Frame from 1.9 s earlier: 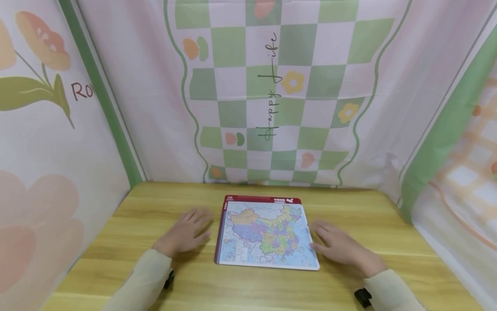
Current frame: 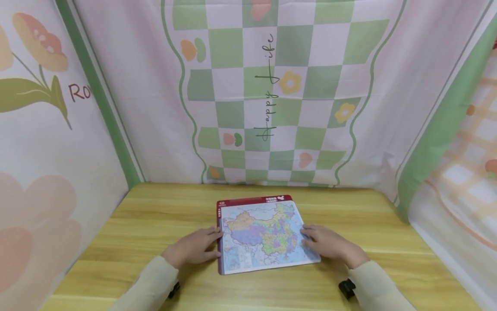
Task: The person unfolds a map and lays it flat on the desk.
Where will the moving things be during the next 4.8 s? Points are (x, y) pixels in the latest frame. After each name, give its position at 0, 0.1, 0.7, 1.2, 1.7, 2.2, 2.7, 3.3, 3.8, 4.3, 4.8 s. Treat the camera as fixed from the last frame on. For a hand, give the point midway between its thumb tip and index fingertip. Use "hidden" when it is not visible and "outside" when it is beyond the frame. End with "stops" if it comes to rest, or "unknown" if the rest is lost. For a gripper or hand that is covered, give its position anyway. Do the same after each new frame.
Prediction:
left hand: (232, 244) (232, 244) (236, 252) (245, 258) (250, 263) (251, 263) (242, 248) (236, 225) (238, 219) stops
right hand: (311, 236) (310, 236) (307, 227) (302, 221) (297, 214) (296, 217) (297, 225) (306, 239) (309, 250) stops

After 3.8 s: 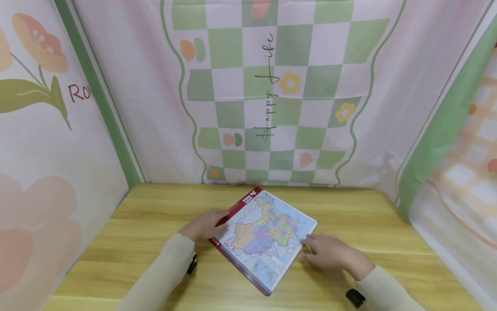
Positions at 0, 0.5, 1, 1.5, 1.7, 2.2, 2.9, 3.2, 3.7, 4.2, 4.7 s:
left hand: (239, 219) (241, 218) (240, 221) (239, 224) (238, 226) (237, 232) (239, 236) (239, 238) (238, 236) (231, 222) (228, 219)
right hand: (310, 250) (310, 252) (309, 251) (309, 247) (308, 243) (305, 236) (304, 226) (304, 225) (304, 224) (306, 226) (308, 222)

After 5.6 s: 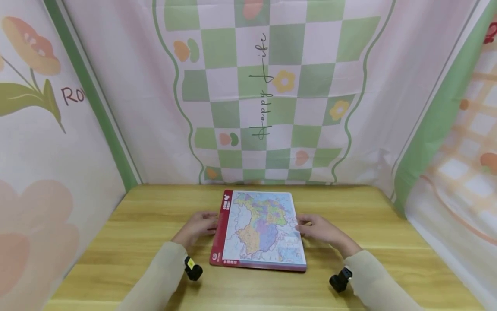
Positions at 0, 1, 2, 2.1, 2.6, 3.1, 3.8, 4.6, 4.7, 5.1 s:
left hand: (229, 216) (229, 221) (225, 222) (223, 222) (215, 222) (205, 223) (189, 220) (172, 217) (172, 217) (164, 216)
right hand: (306, 223) (305, 215) (314, 212) (315, 211) (320, 207) (329, 206) (342, 205) (357, 211) (361, 211) (365, 215)

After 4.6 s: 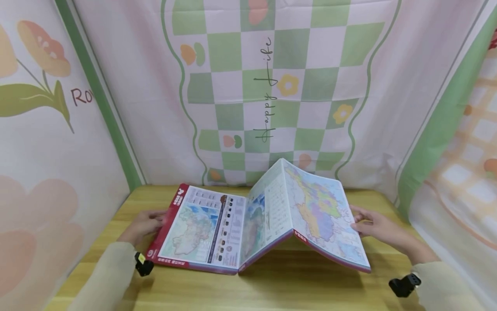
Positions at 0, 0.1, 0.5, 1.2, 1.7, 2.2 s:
folding map of China with red border: (262, 222) (264, 222) (263, 224) (269, 235) stops
right hand: (360, 214) (364, 214) (368, 218) (384, 234) (383, 239) (381, 243)

